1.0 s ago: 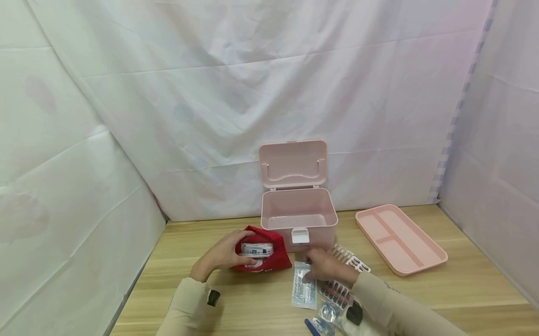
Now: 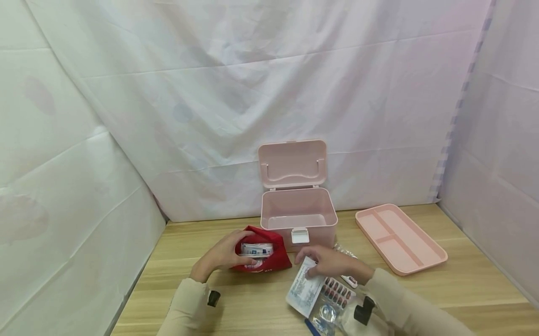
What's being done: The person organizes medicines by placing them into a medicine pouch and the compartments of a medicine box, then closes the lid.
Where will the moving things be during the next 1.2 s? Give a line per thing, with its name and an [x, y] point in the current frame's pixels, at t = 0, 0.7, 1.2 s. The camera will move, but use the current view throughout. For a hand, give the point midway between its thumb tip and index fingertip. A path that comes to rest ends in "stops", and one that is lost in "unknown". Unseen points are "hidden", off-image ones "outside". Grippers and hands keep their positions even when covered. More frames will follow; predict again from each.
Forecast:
flat white medical packet: [307, 287] [302, 258] [280, 238]
right hand: [303, 273] [302, 247] [279, 230]

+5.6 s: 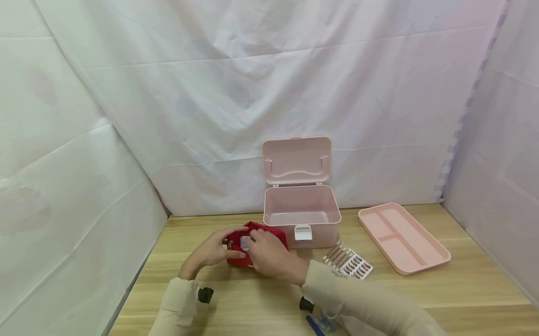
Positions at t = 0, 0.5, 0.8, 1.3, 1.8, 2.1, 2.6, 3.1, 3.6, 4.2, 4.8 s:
flat white medical packet: [248, 243] [263, 244] [263, 244] [263, 244] [263, 244] [263, 244] hidden hidden hidden hidden hidden
left hand: [246, 243] [240, 241] [233, 241] [231, 242] [235, 244] [236, 247] [237, 249] [237, 252] [244, 248] [243, 248] [239, 249]
right hand: [246, 252] [234, 268] [230, 259] [229, 251] [231, 252] [234, 256] [244, 258] [252, 257] [252, 254] [253, 257] [264, 258]

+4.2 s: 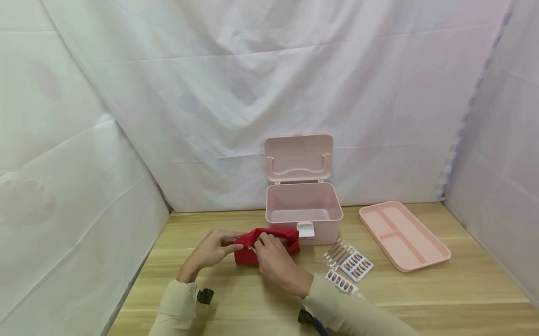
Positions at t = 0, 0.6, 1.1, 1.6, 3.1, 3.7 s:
left hand: [245, 244] [241, 245] [243, 245] [242, 245] [240, 245] [234, 243]
right hand: [255, 253] [266, 254] [266, 256] [266, 258] [284, 252] [299, 248]

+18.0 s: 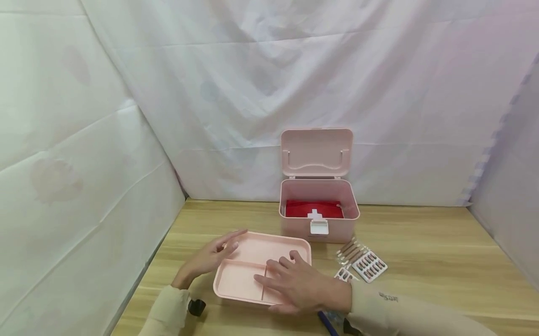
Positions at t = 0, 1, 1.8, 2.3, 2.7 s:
pink divided tray: [263, 270] [276, 267] stops
left hand: [241, 239] [253, 243] [256, 246] stops
right hand: [261, 295] [276, 290] [280, 289] [318, 259] [346, 256]

